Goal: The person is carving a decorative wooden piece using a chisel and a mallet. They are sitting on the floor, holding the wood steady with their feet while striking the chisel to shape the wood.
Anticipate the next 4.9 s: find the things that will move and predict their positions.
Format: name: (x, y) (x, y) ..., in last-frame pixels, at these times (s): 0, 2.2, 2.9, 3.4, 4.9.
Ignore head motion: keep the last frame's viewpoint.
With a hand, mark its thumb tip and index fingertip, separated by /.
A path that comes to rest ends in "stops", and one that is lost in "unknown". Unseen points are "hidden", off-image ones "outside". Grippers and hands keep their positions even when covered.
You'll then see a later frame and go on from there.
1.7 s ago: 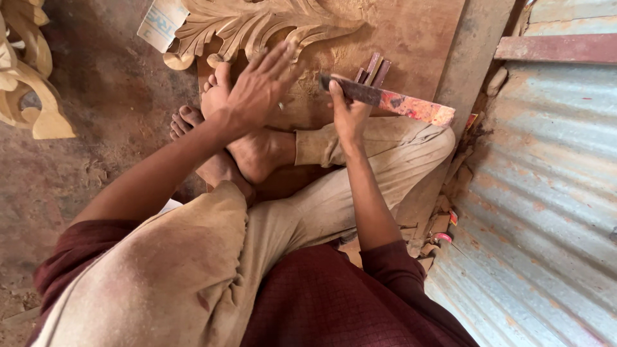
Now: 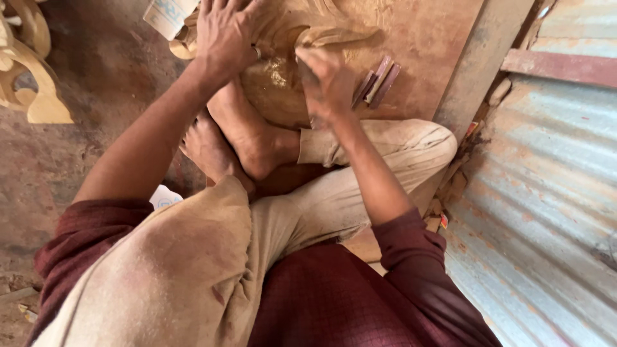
carved wooden leaf ornament: (281, 21) (285, 11) (283, 7) (283, 10) (297, 28)
flat metal scraper blade: (312, 89) (331, 95) (366, 48) (304, 90) (432, 79)
left hand: (270, 53)/outside (272, 45)/outside (266, 46)/outside (267, 46)/outside (248, 35)/(260, 30)
right hand: (302, 43)/(301, 37) (314, 38)/(313, 31) (308, 37)/(307, 31) (299, 41)/(295, 38) (416, 71)/(404, 77)

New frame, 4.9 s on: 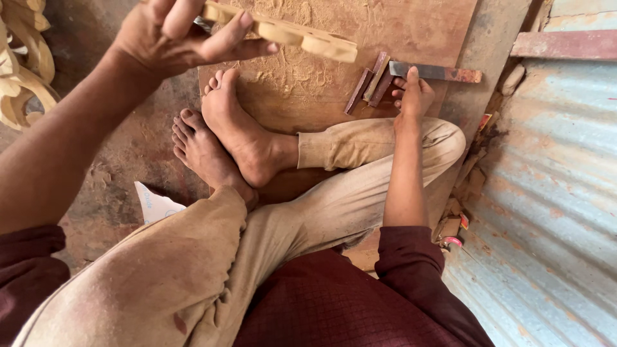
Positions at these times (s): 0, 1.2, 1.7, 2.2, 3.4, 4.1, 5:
carved wooden leaf ornament: (275, 29) hidden hidden hidden (291, 47) (291, 47) (290, 36)
folded sandpaper with pale backing: (376, 76) (369, 85) (291, 93) (293, 86) (333, 113) (315, 102) (309, 97)
right hand: (413, 65)/(403, 71) (365, 90)/(371, 80) (296, 109)/(291, 93) (302, 101)/(290, 79) (330, 109)/(336, 98) (306, 95)/(314, 98) (295, 89)/(324, 108)

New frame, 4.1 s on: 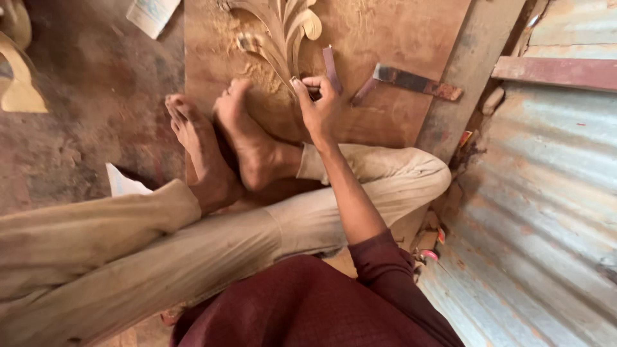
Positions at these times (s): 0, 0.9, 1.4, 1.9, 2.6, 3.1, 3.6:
folded sandpaper with pale backing: (304, 87) (299, 82) (279, 48) (300, 85) (297, 81) (269, 45) (278, 60)
left hand: (245, 58)/(240, 40) (270, 34)/(262, 13) unknown
right hand: (296, 80)/(303, 84) (285, 73)/(313, 95) (276, 57)/(302, 76) (270, 53)/(290, 71) (274, 54)/(294, 73) (261, 50)/(285, 71) (260, 52)/(284, 72)

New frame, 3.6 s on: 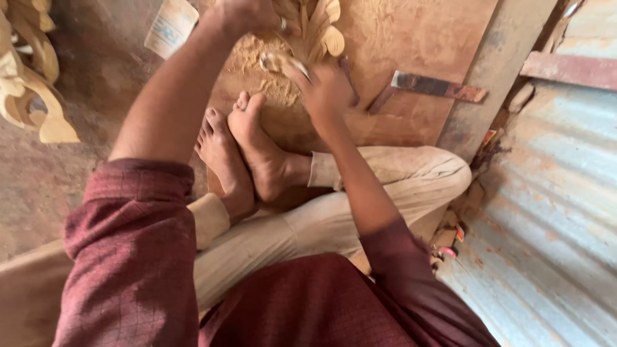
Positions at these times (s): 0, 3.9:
right hand: (282, 61)/(305, 79) (293, 78)/(318, 96)

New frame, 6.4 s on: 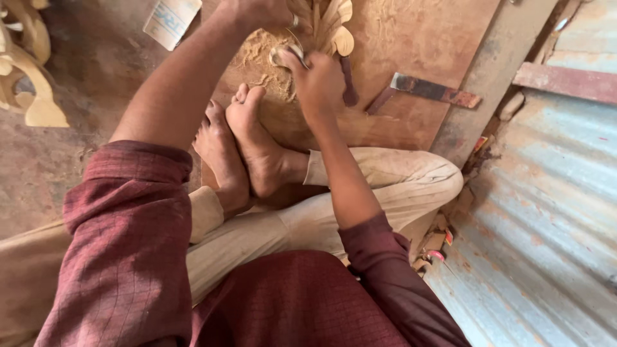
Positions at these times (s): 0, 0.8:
right hand: (292, 63)/(314, 83) (281, 61)/(300, 78)

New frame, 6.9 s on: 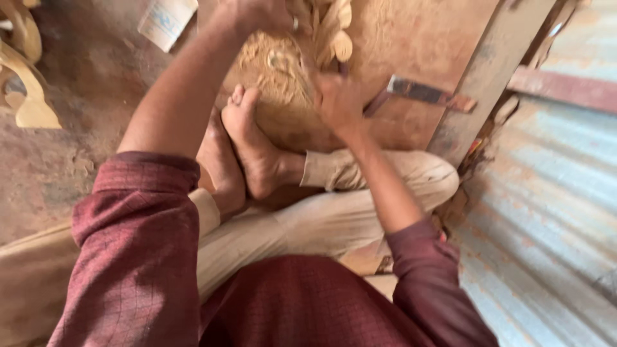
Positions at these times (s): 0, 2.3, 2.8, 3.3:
carved wooden leaf ornament: (318, 34) (316, 9) outside outside
folded sandpaper with pale backing: (310, 75) hidden (287, 52) (305, 53)
left hand: (305, 30)/(303, 19) (298, 29)/outside (303, 29)/outside (300, 23)/outside
right hand: (306, 67)/(296, 46) (298, 72)/(293, 61) (295, 60)/(291, 41) (301, 55)/(298, 45)

